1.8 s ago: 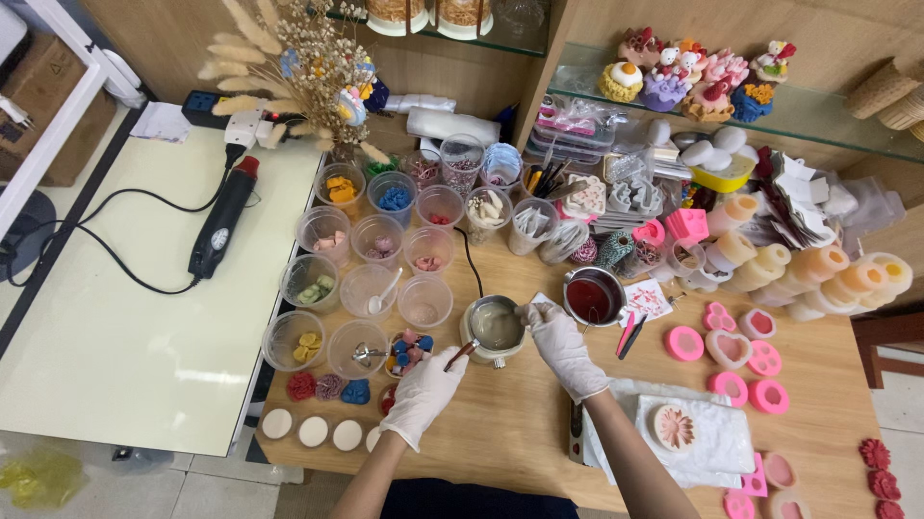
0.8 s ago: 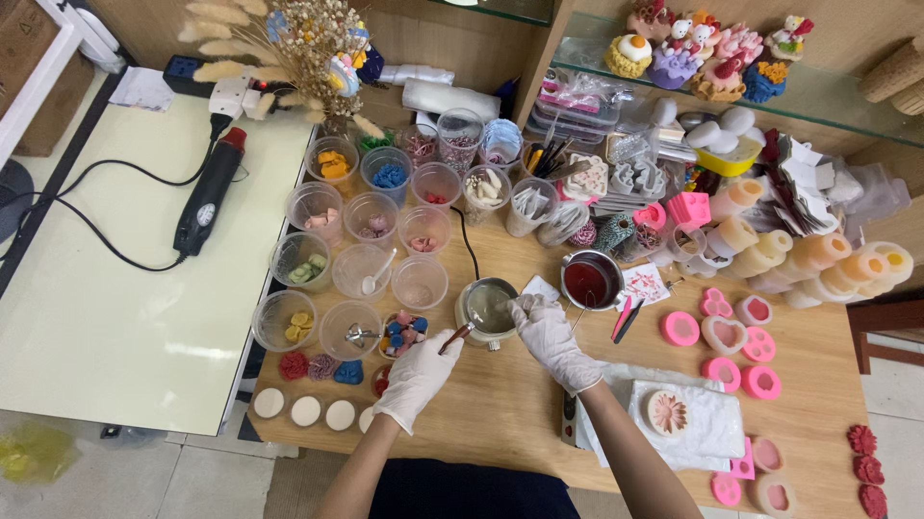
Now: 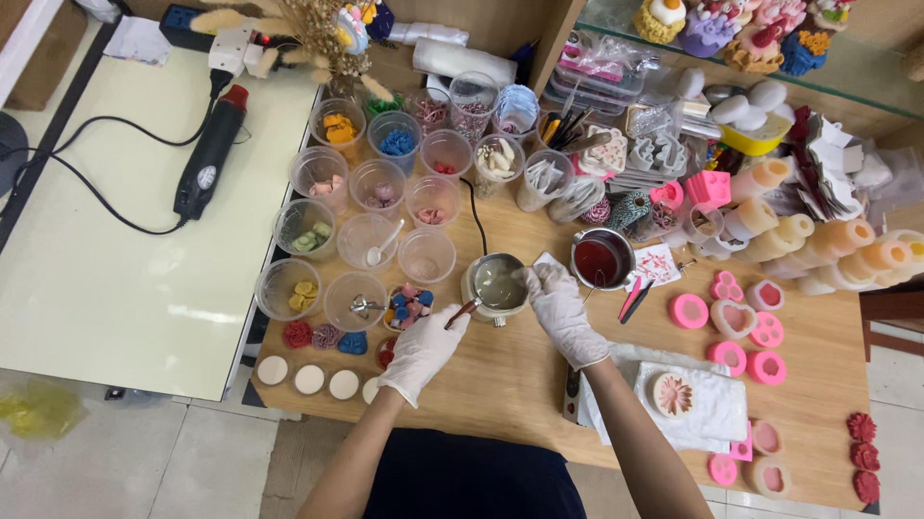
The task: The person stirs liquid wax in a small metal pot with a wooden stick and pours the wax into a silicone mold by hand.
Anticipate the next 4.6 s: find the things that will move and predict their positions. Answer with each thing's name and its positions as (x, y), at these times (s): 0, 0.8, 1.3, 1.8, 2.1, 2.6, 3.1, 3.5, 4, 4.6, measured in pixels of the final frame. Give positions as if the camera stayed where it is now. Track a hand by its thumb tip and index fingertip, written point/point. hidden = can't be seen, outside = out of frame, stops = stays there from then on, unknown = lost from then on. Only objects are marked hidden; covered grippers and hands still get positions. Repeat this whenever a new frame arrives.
wooden stirring stick: (521, 277) (513, 285) (515, 281) (515, 278) (521, 280) (503, 275) (520, 286) (525, 280) (505, 267) (500, 263)
right hand: (524, 272)/(522, 277) (522, 273)/(516, 288) (523, 269)/(519, 283) (525, 271)/(529, 286) (530, 277)/(536, 275) (507, 275)/(508, 281) (525, 276)/(533, 279) (528, 278)/(529, 277) (512, 263)/(513, 259) (510, 261)/(514, 258)

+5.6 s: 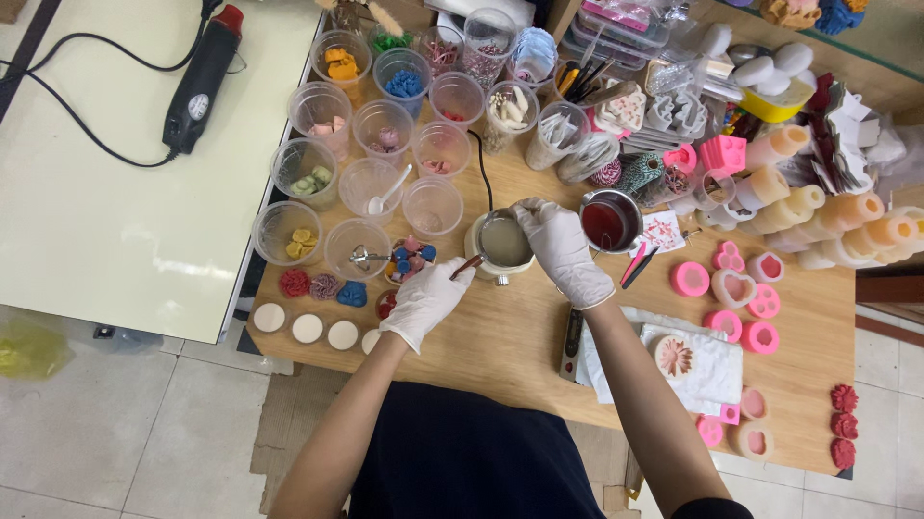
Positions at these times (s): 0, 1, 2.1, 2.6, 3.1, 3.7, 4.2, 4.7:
wooden stirring stick: (510, 213) (503, 229) (508, 247) (529, 239) (523, 229) (535, 230) (530, 243) (527, 240)
right hand: (516, 209)/(519, 207) (504, 225)/(511, 222) (512, 251)/(532, 252) (532, 232)/(539, 227) (531, 226)/(532, 222) (549, 225)/(547, 224) (539, 233)/(539, 235) (530, 230)/(540, 225)

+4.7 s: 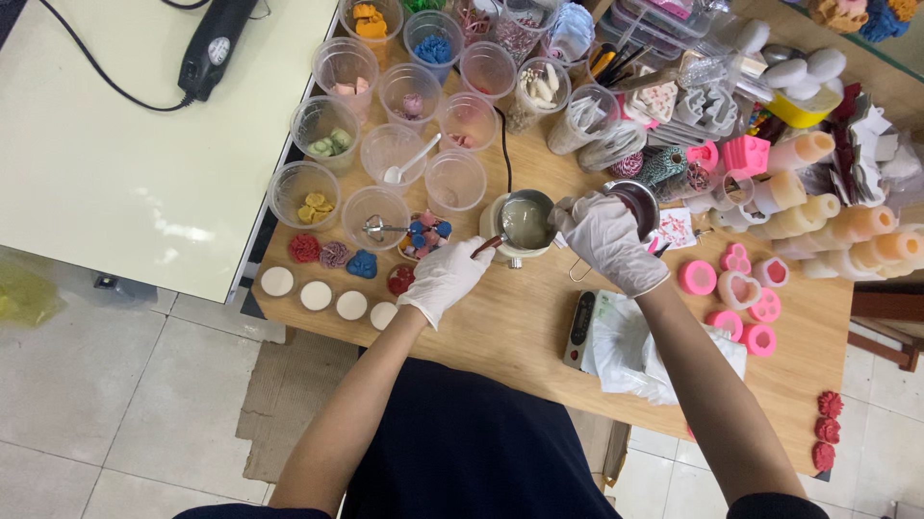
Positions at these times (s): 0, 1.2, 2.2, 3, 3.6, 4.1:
wooden stirring stick: (550, 226) (541, 221) (546, 222) (555, 228) (564, 223) (555, 207)
left hand: (490, 250)/(484, 251) (489, 253)/(483, 252) (493, 252)/(485, 249) (520, 265)/(492, 239) (779, 428)/(786, 348) (493, 273)/(472, 233)
right hand: (555, 216)/(565, 212) (552, 217)/(545, 227) (554, 221)/(543, 229) (560, 215)/(552, 224) (576, 217)/(566, 223) (566, 201)/(559, 209)

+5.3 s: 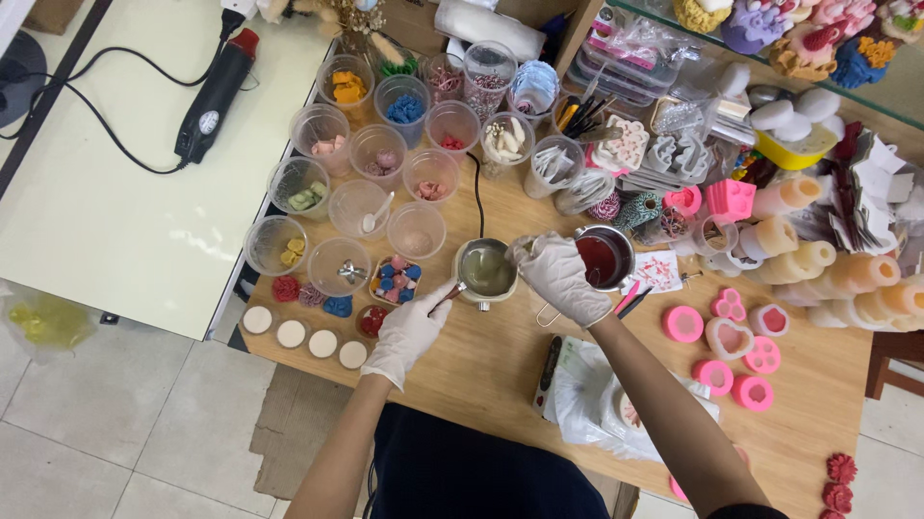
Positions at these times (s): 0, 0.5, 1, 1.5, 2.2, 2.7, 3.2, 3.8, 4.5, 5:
wooden stirring stick: (508, 258) (506, 251) (508, 251) (508, 248) (499, 260) (502, 255) (492, 257) (485, 252) (500, 268) (505, 255)
right hand: (517, 254)/(518, 253) (516, 247)/(513, 253) (516, 248)/(517, 256) (515, 243)/(515, 254) (506, 261)/(503, 267) (514, 253)/(506, 259) (502, 266)/(497, 263) (488, 257)/(499, 253) (505, 265)/(502, 269) (512, 251)/(514, 251)

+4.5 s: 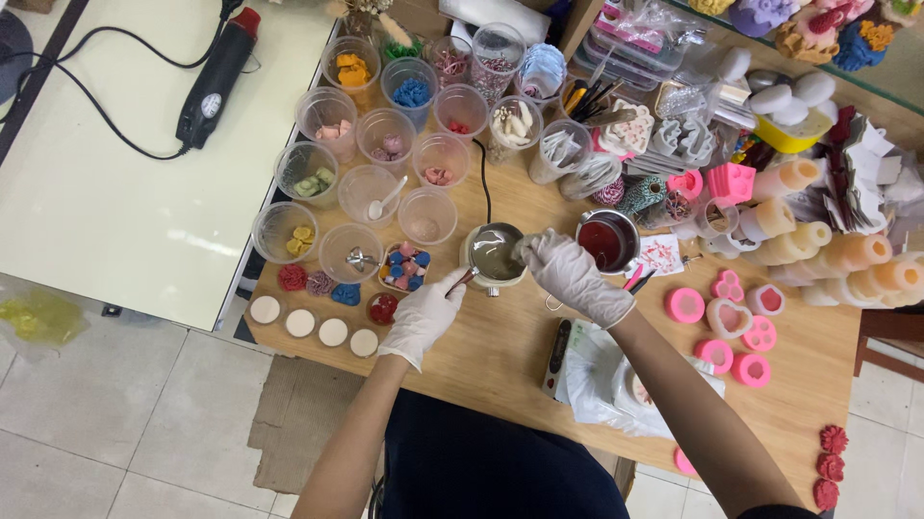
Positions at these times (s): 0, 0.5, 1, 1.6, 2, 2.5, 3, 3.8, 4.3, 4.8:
right hand: (523, 249)/(519, 253) (529, 235)/(530, 235) (532, 237)/(525, 238) (534, 239)/(526, 244) (534, 240)/(524, 237) (531, 242)/(525, 241) (523, 242)/(515, 249) (532, 227)/(533, 232) stops

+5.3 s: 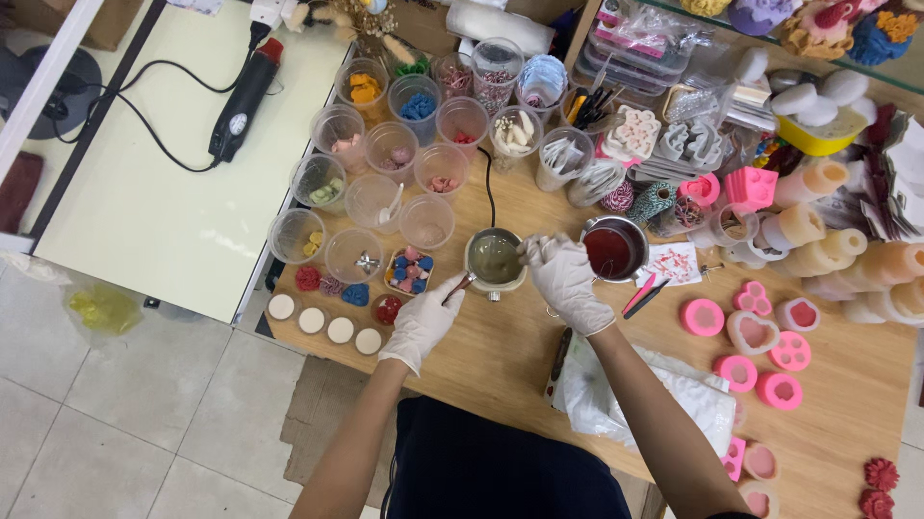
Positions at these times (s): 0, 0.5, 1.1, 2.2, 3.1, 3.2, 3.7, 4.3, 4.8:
right hand: (526, 241)/(522, 253) (521, 250)/(520, 261) (527, 246)/(526, 254) (509, 255)/(512, 258) (517, 252)/(515, 251) (531, 247)/(536, 250) (515, 254)/(518, 255) (527, 254)/(529, 256) (527, 265)/(523, 268)

